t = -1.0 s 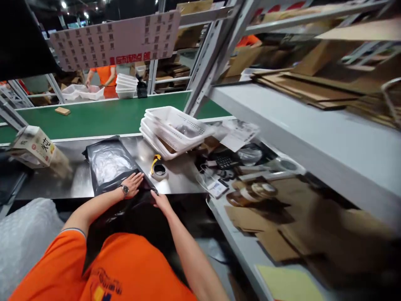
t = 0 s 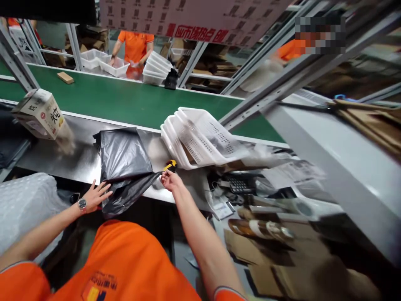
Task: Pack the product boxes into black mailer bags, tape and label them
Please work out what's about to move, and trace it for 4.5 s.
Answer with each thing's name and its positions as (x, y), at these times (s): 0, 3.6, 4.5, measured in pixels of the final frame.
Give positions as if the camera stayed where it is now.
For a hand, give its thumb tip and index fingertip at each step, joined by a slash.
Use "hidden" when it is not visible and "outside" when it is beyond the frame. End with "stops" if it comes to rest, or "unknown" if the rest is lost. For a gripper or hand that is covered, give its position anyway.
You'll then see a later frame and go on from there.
black plastic mailer bag: (125, 166) (132, 145) (124, 146)
left hand: (98, 206)/(112, 193) (126, 143)/(129, 145) (111, 147)/(100, 131)

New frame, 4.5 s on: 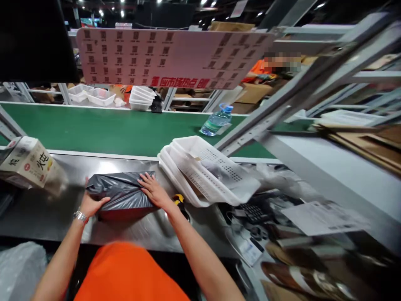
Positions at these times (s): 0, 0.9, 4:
black plastic mailer bag: (121, 194) (136, 197) (114, 203)
yellow tape dispenser with tape roll: (179, 206) (179, 206) (139, 184)
left hand: (106, 196)/(92, 177) (110, 193)/(111, 178) (90, 186)/(89, 183)
right hand: (141, 188)/(136, 180) (140, 213)/(134, 198) (136, 188)/(132, 176)

